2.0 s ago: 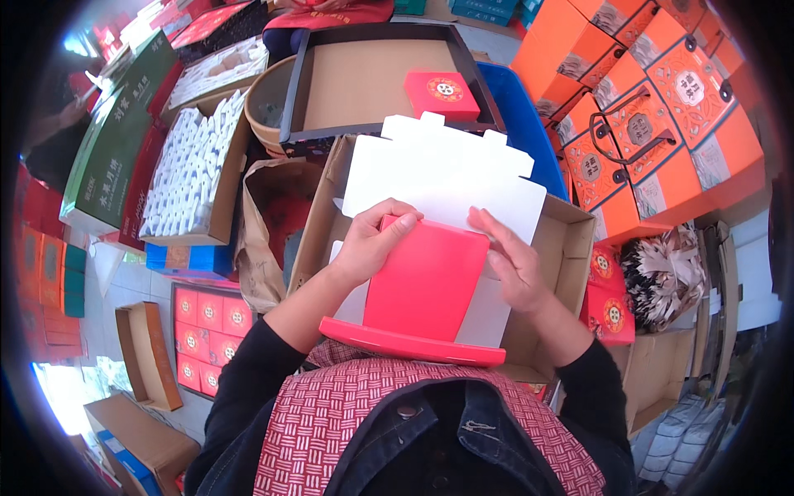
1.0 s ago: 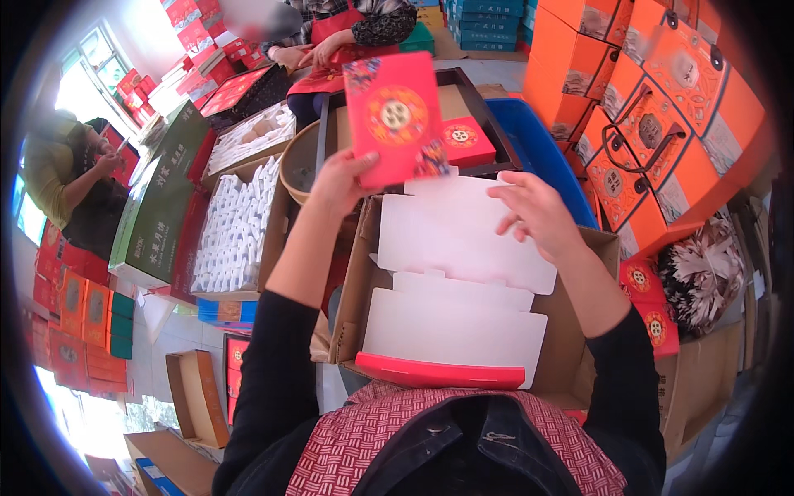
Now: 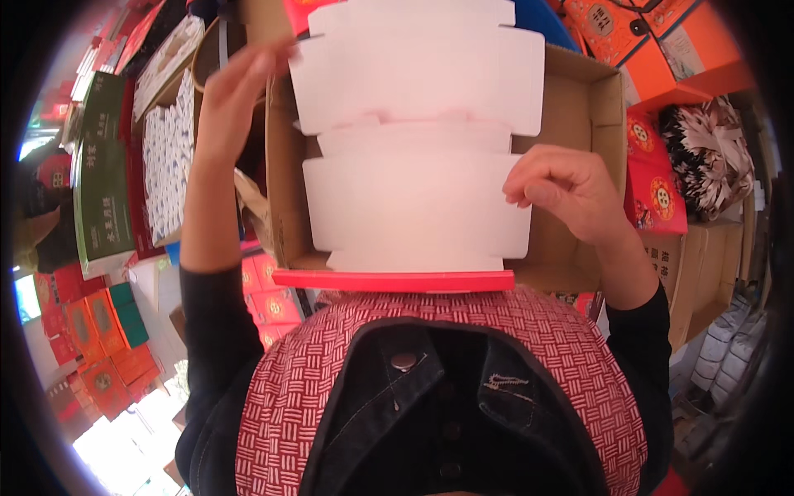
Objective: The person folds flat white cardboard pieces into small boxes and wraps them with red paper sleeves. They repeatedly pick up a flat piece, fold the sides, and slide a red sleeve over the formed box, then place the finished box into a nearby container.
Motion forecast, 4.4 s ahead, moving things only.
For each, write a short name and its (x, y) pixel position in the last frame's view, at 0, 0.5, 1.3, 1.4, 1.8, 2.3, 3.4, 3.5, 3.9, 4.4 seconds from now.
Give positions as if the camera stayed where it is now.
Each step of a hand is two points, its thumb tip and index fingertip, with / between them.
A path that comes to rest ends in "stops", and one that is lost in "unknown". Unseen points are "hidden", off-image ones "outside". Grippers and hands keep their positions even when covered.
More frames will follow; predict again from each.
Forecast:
red and white folding gift box: (416, 208) (400, 225) (411, 214) (409, 213) (397, 192) (420, 196) (443, 198) (443, 200) (459, 193) (460, 214)
left hand: (266, 54)/(287, 48) (270, 320)/(313, 294) (275, 327)/(320, 302) (266, 318)/(326, 295) (252, 255)/(252, 127) (362, 308)/(372, 289) (358, 202)/(371, 187) (360, 206)/(372, 189) (388, 220)/(374, 156) (381, 219)/(367, 191)
right hand: (528, 182)/(520, 181) (426, 317)/(443, 306) (403, 316)/(417, 318) (406, 316)/(418, 317) (389, 176)/(414, 160) (531, 101)/(530, 115) (453, 111)/(459, 101) (449, 119)/(453, 108) (468, 123)/(481, 113) (389, 171)/(377, 174)

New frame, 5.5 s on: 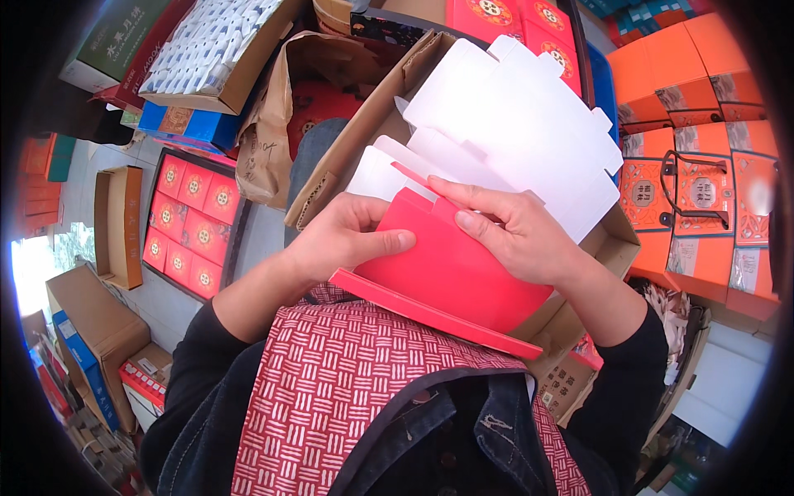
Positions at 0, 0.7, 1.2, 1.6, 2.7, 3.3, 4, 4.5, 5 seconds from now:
red and white folding gift box: (453, 260) (445, 259) (442, 258) (443, 259) (428, 243) (591, 198) (510, 87) (485, 97) (478, 94)
left hand: (414, 234)/(422, 229) (411, 215)/(405, 191) (408, 213)/(395, 191) (407, 211)/(409, 215) (403, 196)/(406, 197) (651, 207)/(682, 176) (479, 225)/(497, 183) (468, 162)/(465, 120) (460, 152)/(462, 118)
right hand: (462, 213)/(433, 187) (455, 211)/(434, 184) (456, 216)/(432, 192) (463, 240)/(433, 207) (466, 262)/(437, 195) (602, 222)/(613, 169) (526, 167)/(540, 118) (528, 172)/(529, 132) (522, 166)/(532, 132)

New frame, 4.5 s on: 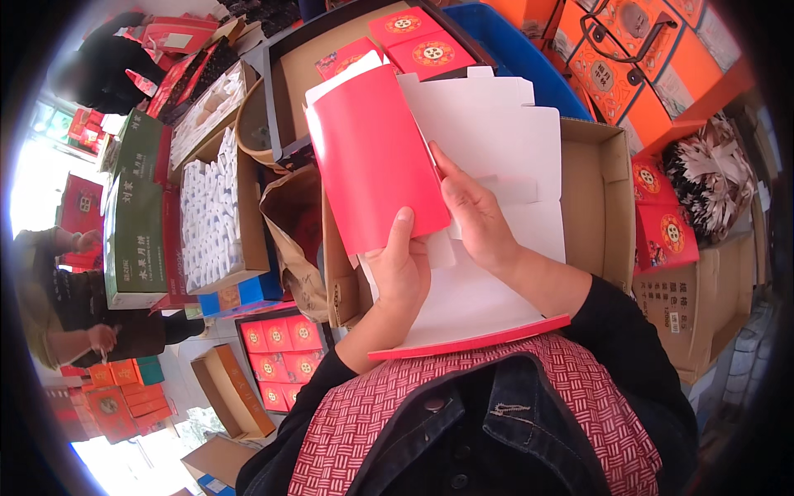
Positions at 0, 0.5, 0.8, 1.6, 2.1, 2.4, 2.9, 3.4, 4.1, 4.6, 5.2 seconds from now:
red and white folding gift box: (376, 159) (370, 161) (362, 161) (353, 163) (414, 157) (437, 157) (455, 226) (461, 225) (467, 233) (463, 233) (471, 231)
left hand: (404, 210)/(385, 181) (391, 210)/(381, 182) (417, 212)/(395, 183) (411, 214)/(405, 191) (445, 235)/(452, 208) (379, 250)/(396, 253) (426, 199)/(383, 148) (391, 167)/(395, 144) (411, 180)/(400, 162) (412, 187)/(400, 153) (406, 185)/(407, 175)
right hand: (444, 182)/(432, 146) (442, 179)/(433, 144) (436, 181)/(430, 148) (430, 209)/(424, 168) (430, 191)/(429, 155) (466, 196)/(463, 167) (483, 167)/(478, 118) (489, 150)/(485, 137) (441, 159)/(449, 157) (445, 171)/(432, 162) (507, 152)/(488, 142)

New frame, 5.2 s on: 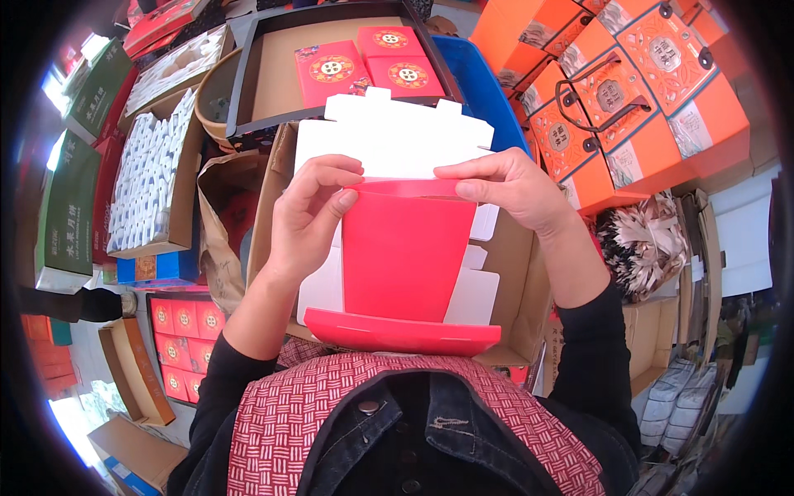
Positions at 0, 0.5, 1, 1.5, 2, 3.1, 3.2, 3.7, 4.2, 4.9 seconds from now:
red and white folding gift box: (404, 252) (395, 250) (392, 253) (375, 200) (236, 180) (371, 235) (375, 231) (339, 165) (356, 186) (372, 253)
small white and blue packet: hidden hidden hidden hidden hidden (548, 277) (584, 237) hidden hidden hidden
left hand: (353, 193)/(357, 184) (375, 200)/(370, 182) (371, 204)/(369, 192) (307, 150)/(314, 142) (156, 247)/(172, 228) (308, 258)/(315, 247) (312, 256)/(321, 246) (301, 241)/(310, 214) (341, 268)/(347, 233) (292, 241)/(276, 201)
right hand: (457, 186)/(440, 172) (438, 186)/(425, 172) (444, 212)/(435, 194) (432, 202)/(442, 149) (526, 241)/(526, 241) (560, 290)/(560, 259) (601, 257)/(604, 221) (462, 216)/(468, 155) (395, 197)/(422, 160) (410, 272)/(430, 202)

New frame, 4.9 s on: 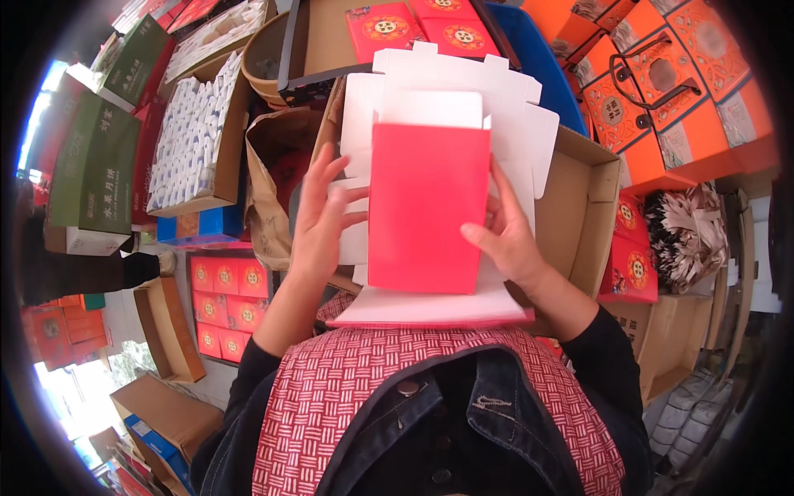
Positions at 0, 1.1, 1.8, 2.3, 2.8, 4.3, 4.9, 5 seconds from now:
red and white folding gift box: (428, 205) (442, 223) (447, 223) (445, 220) (442, 226) stops
left hand: (346, 189)/(330, 151) (402, 159)/(420, 148) (408, 169)/(406, 137) (408, 169)/(409, 142) (410, 173)/(418, 149) (441, 191)/(426, 157) stops
right hand: (467, 226)/(488, 158) (449, 135)/(443, 144) (450, 146)/(431, 140) (455, 157)/(431, 145) (440, 160)/(429, 154) (519, 186)/(503, 159) (519, 184)/(521, 193) (518, 184)/(520, 194)

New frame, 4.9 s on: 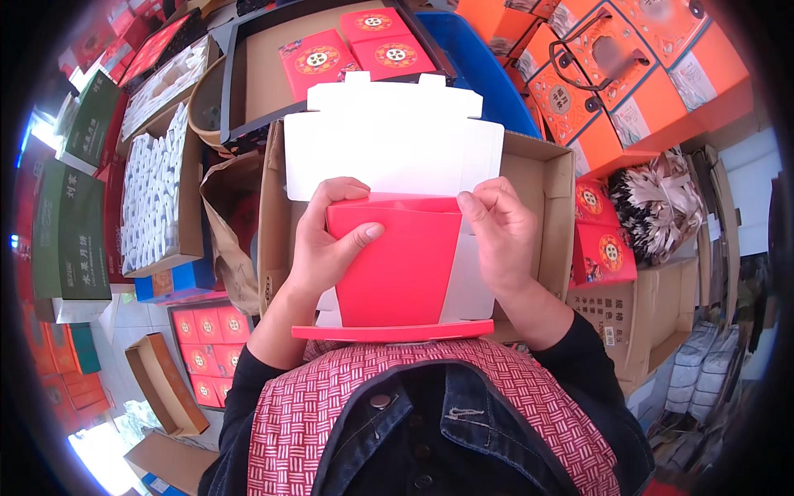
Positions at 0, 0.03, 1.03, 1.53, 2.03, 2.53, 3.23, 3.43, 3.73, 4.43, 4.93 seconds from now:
red and white folding gift box: (395, 260) (394, 261) (397, 261) (397, 263) (396, 262) (396, 264) (399, 133) (389, 133) (359, 119) (281, 3) (312, 25)
left hand: (384, 228)/(362, 198) (384, 228)/(362, 198) (393, 239)/(381, 195) (383, 227)/(375, 196) (383, 231)/(375, 192) (379, 220)/(374, 198) (288, 146)/(332, 149) (338, 169)/(345, 161) (313, 156)/(322, 152) (273, 19)/(265, 25) (299, 33)/(281, 30)
right hand: (463, 203)/(467, 210) (462, 203)/(466, 212) (442, 231)/(441, 200) (438, 218)/(426, 199) (425, 202)/(416, 194) (421, 216)/(404, 200) (415, 193)/(403, 157) (414, 178)/(400, 148) (439, 154)/(438, 132) (556, 181)/(562, 161) (556, 179)/(564, 157)

